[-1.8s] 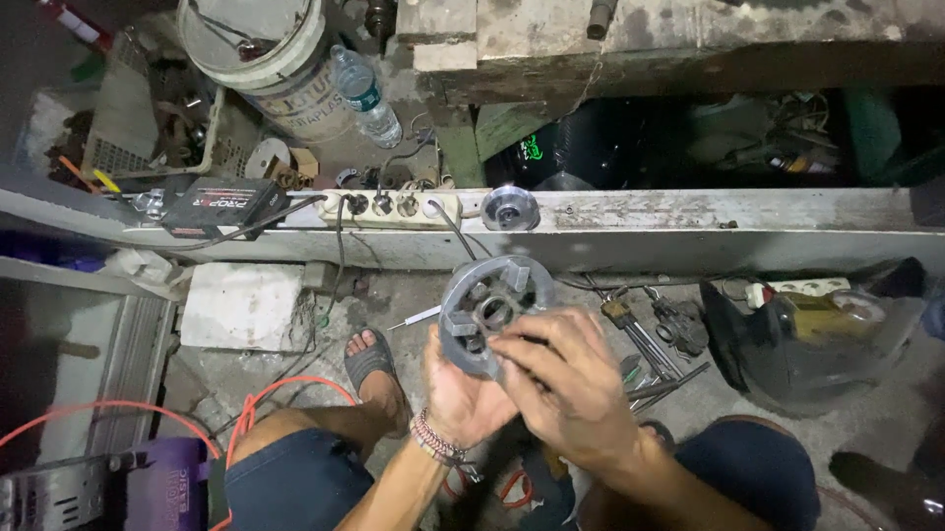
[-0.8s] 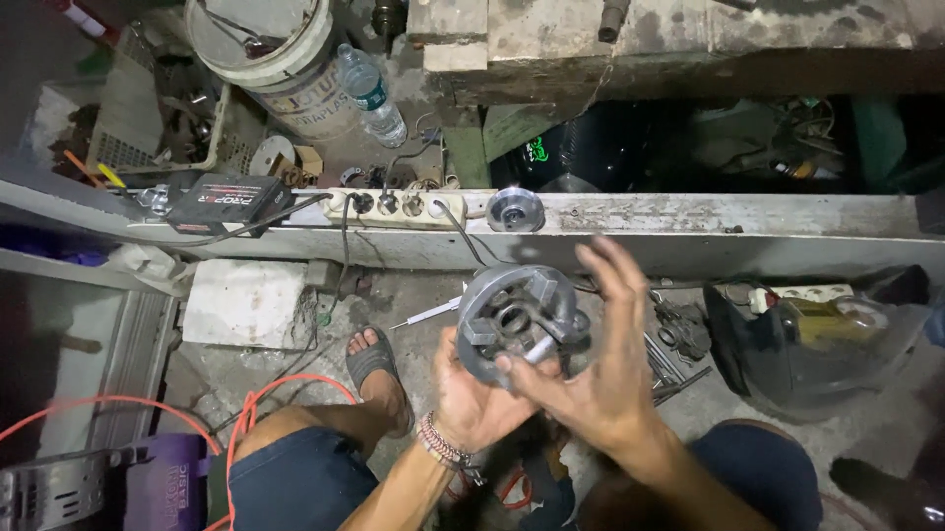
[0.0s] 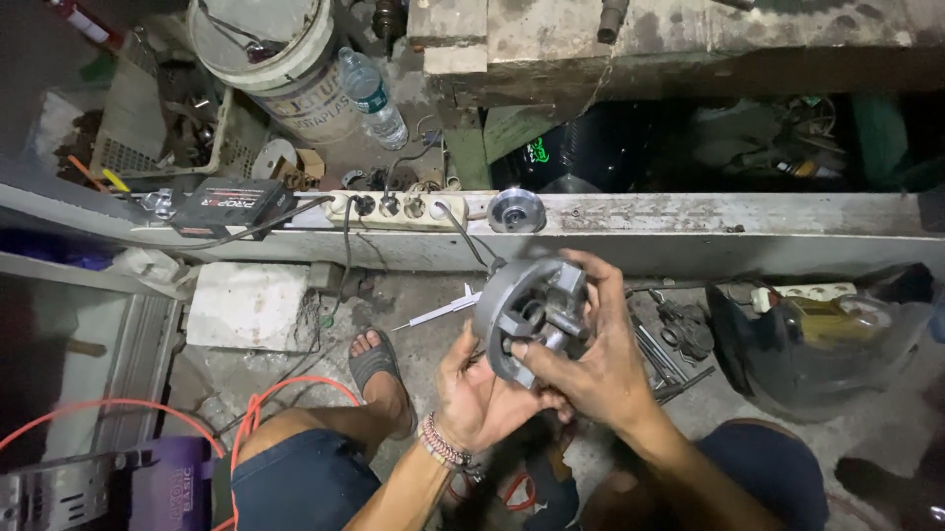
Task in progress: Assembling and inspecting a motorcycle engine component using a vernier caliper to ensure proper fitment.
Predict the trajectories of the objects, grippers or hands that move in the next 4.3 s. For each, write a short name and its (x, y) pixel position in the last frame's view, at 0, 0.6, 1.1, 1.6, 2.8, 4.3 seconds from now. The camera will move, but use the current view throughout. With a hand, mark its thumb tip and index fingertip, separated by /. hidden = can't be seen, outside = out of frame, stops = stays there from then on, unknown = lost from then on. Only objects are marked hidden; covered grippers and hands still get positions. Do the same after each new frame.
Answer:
round aluminium sprocket hub: (534, 319) (533, 326) (538, 324) (523, 311) (518, 316) (504, 313)
left hand: (467, 325)/(550, 341) (467, 317)/(549, 324) (485, 325)/(534, 306) (513, 344)/(494, 266) (531, 362)/(499, 272) (486, 351)/(482, 274)
right hand: (515, 353)/(563, 260) (519, 362)/(564, 277) (519, 342)/(561, 261) (538, 366)/(583, 265) (543, 323)/(533, 303) (537, 336)/(523, 326)

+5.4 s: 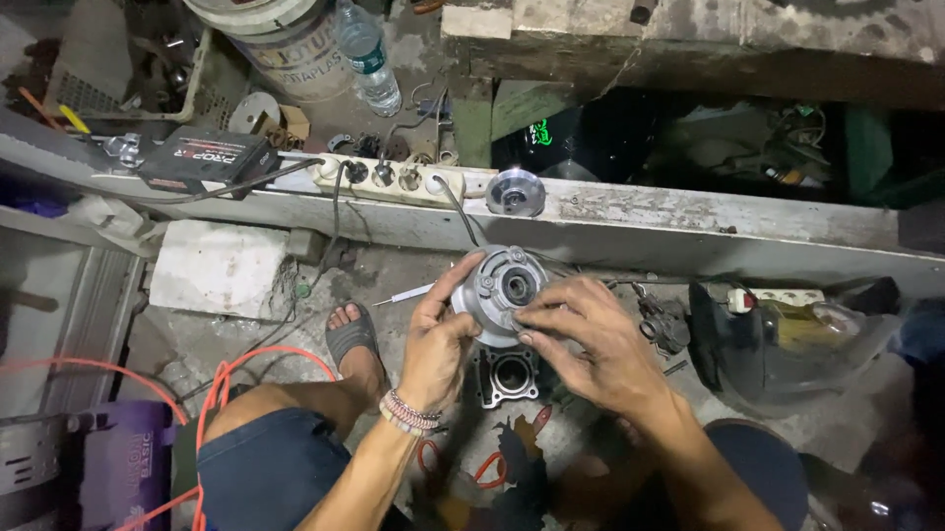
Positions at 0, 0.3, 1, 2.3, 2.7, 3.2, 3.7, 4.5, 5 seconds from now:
left hand: (482, 334)/(480, 253) (479, 335)/(480, 258) (471, 327)/(461, 250) (506, 324)/(482, 243) (507, 325)/(481, 244) (499, 327)/(457, 229) (488, 306)/(469, 249) stops
right hand: (529, 331)/(522, 322) (524, 340)/(516, 329) (519, 334)/(520, 313) (525, 319)/(542, 265) (529, 322)/(546, 260) (551, 340)/(541, 263) (523, 330)/(547, 268) (502, 333)/(539, 283) (503, 336)/(518, 282)

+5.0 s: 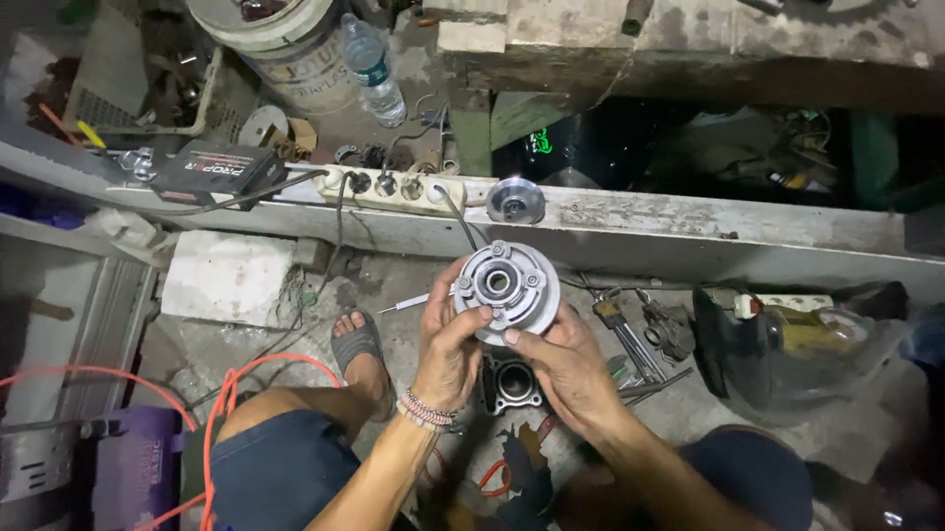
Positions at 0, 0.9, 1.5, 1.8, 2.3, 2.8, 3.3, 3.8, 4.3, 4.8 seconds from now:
round aluminium sprocket hub: (505, 291) (505, 289) (494, 294) (498, 300) (503, 304) (485, 302) (520, 332) (515, 332) (500, 331) (498, 328)
small hex nut: (499, 313) (499, 312) (509, 313) (517, 324) (518, 322) (516, 316) hidden hidden hidden hidden
left hand: (490, 311)/(470, 257) (489, 313)/(472, 255) (501, 318)/(459, 259) (506, 325)/(463, 265) (510, 319)/(482, 265) (505, 312)/(447, 252) (473, 299)/(464, 261) (502, 319)/(490, 279) (516, 316)/(490, 288) (511, 297)/(493, 295)
right hand: (501, 339)/(517, 286) (510, 334)/(518, 278) (527, 333)/(566, 277) (520, 326)/(520, 324) (525, 329)/(529, 321) (523, 322)/(517, 314) (560, 294)/(549, 291) (537, 320)/(535, 290) (521, 315)/(517, 288) (538, 306)/(537, 291)

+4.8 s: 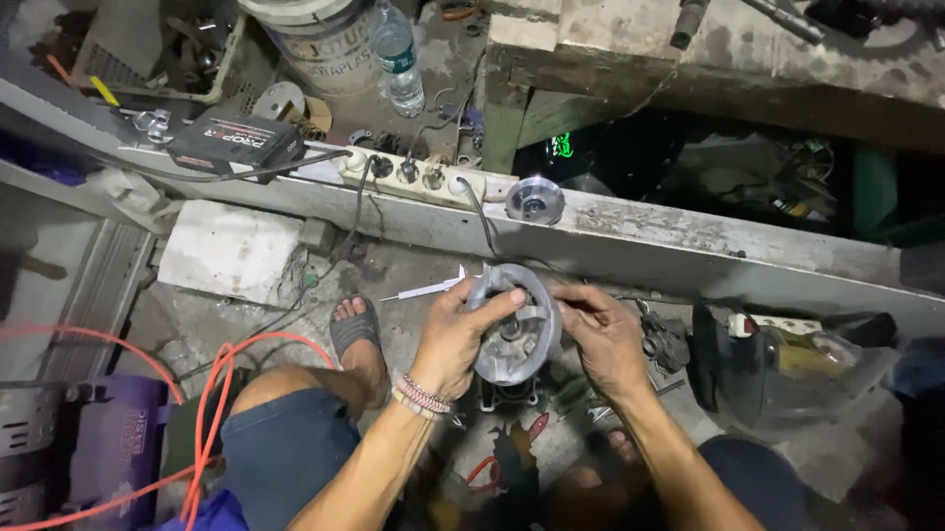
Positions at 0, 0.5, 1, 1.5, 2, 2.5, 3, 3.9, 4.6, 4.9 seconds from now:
round aluminium sprocket hub: (514, 323) (516, 326) (508, 333) (504, 319) (501, 318) (499, 319) (536, 320) stops
small hex nut: hidden (549, 310) (584, 302) (622, 235) (586, 220) hidden hidden hidden hidden hidden
left hand: (533, 293)/(513, 290) (525, 309)/(541, 303) (496, 308)/(540, 322) (486, 301)/(532, 310) (495, 307)/(520, 306) (493, 305)/(522, 299) (538, 303)/(543, 300) (533, 299)/(535, 289) (533, 304)/(537, 291) (540, 298)/(543, 290)
right hand: (554, 305)/(553, 290) (549, 317)/(553, 308) (586, 303)/(585, 294) (626, 239)/(626, 231) (585, 220)/(586, 213) (565, 244)/(576, 230) (574, 311)/(583, 292) (570, 312)/(578, 295) (591, 294)/(578, 331) (577, 307)/(582, 283)

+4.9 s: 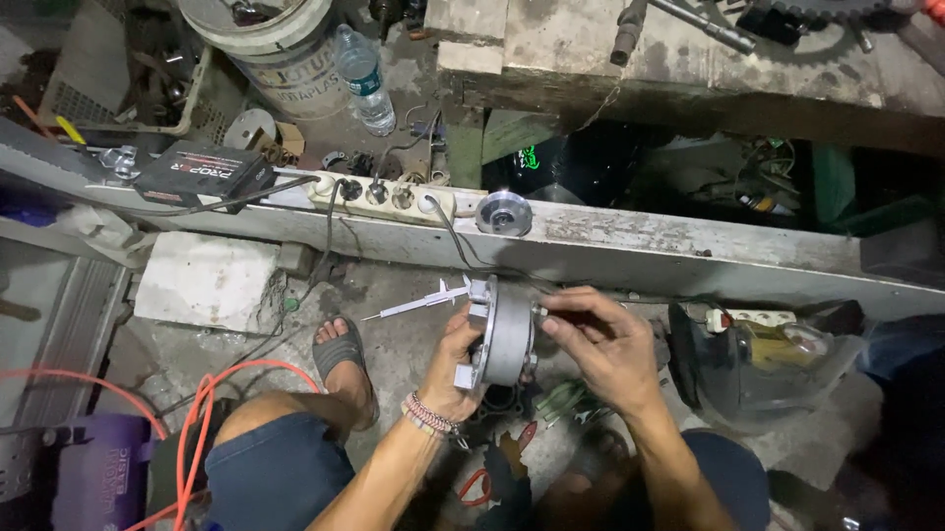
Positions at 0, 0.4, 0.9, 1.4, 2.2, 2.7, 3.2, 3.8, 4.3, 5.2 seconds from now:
round aluminium sprocket hub: (502, 332) (500, 332) (490, 329) (498, 330) (518, 325) (518, 327) (505, 305) (460, 295) (487, 295) (497, 300)
silver open-end wrench: hidden hidden hidden hidden hidden hidden hidden hidden (591, 412) (664, 247)
left hand: (506, 309)/(510, 301) (503, 307)/(507, 305) (490, 308)/(493, 304) (495, 305)/(501, 304) (521, 308)/(520, 302) (534, 317)/(517, 266) (519, 304)/(498, 270) (470, 292)/(443, 258) (494, 286)/(468, 254) (493, 285)/(477, 250)
right hand: (546, 316)/(550, 292) (541, 320)/(549, 288) (549, 308)/(543, 296) (535, 369)/(541, 262) (504, 379)/(531, 284) (496, 387)/(538, 275) (559, 354)/(594, 263) (570, 428)/(593, 407) (582, 418)/(594, 421) (661, 265)/(648, 263)

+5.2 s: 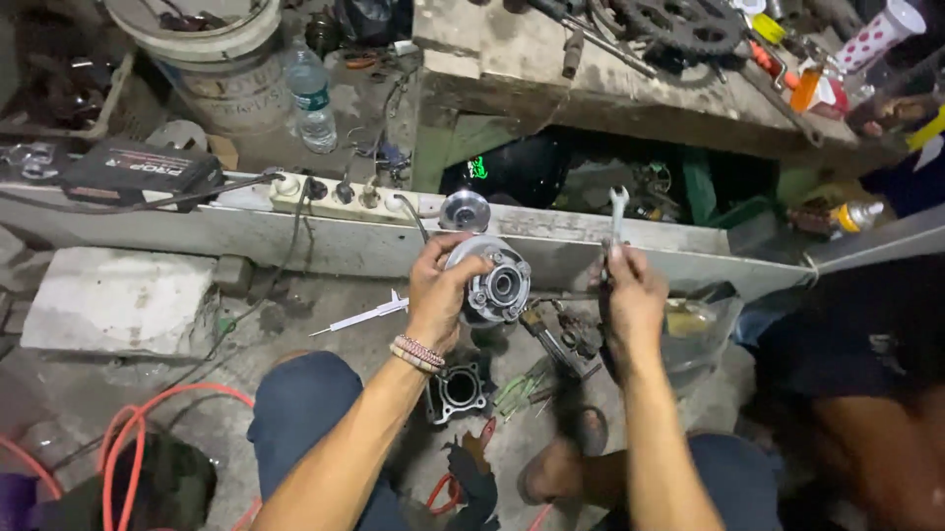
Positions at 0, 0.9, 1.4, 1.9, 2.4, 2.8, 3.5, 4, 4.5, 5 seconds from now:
round aluminium sprocket hub: (490, 280) (529, 333) (531, 320) (525, 314) (521, 316) (522, 323) (520, 320) (508, 303) (526, 326) (525, 333)
silver open-end wrench: (614, 236) (592, 287) (582, 289) (614, 274) (617, 293) (589, 317) (564, 318) (543, 345) (593, 315) (584, 320)
left hand: (490, 264)/(468, 239) (533, 303)/(522, 280) (530, 295)/(519, 270) (524, 291)/(511, 264) (524, 294)/(512, 269) (526, 298)/(516, 275) (528, 300)/(516, 276) (517, 295)/(493, 266) (529, 303)/(515, 280) (530, 309)/(522, 287)
right hand: (614, 250)/(603, 251) (618, 266)/(614, 279) (606, 272)/(601, 281) (633, 264)/(624, 266) (588, 291)/(579, 259) (568, 316)/(562, 293) (550, 322)/(547, 296) (539, 333)/(538, 292) (571, 317)/(569, 296) (566, 323)/(563, 308)

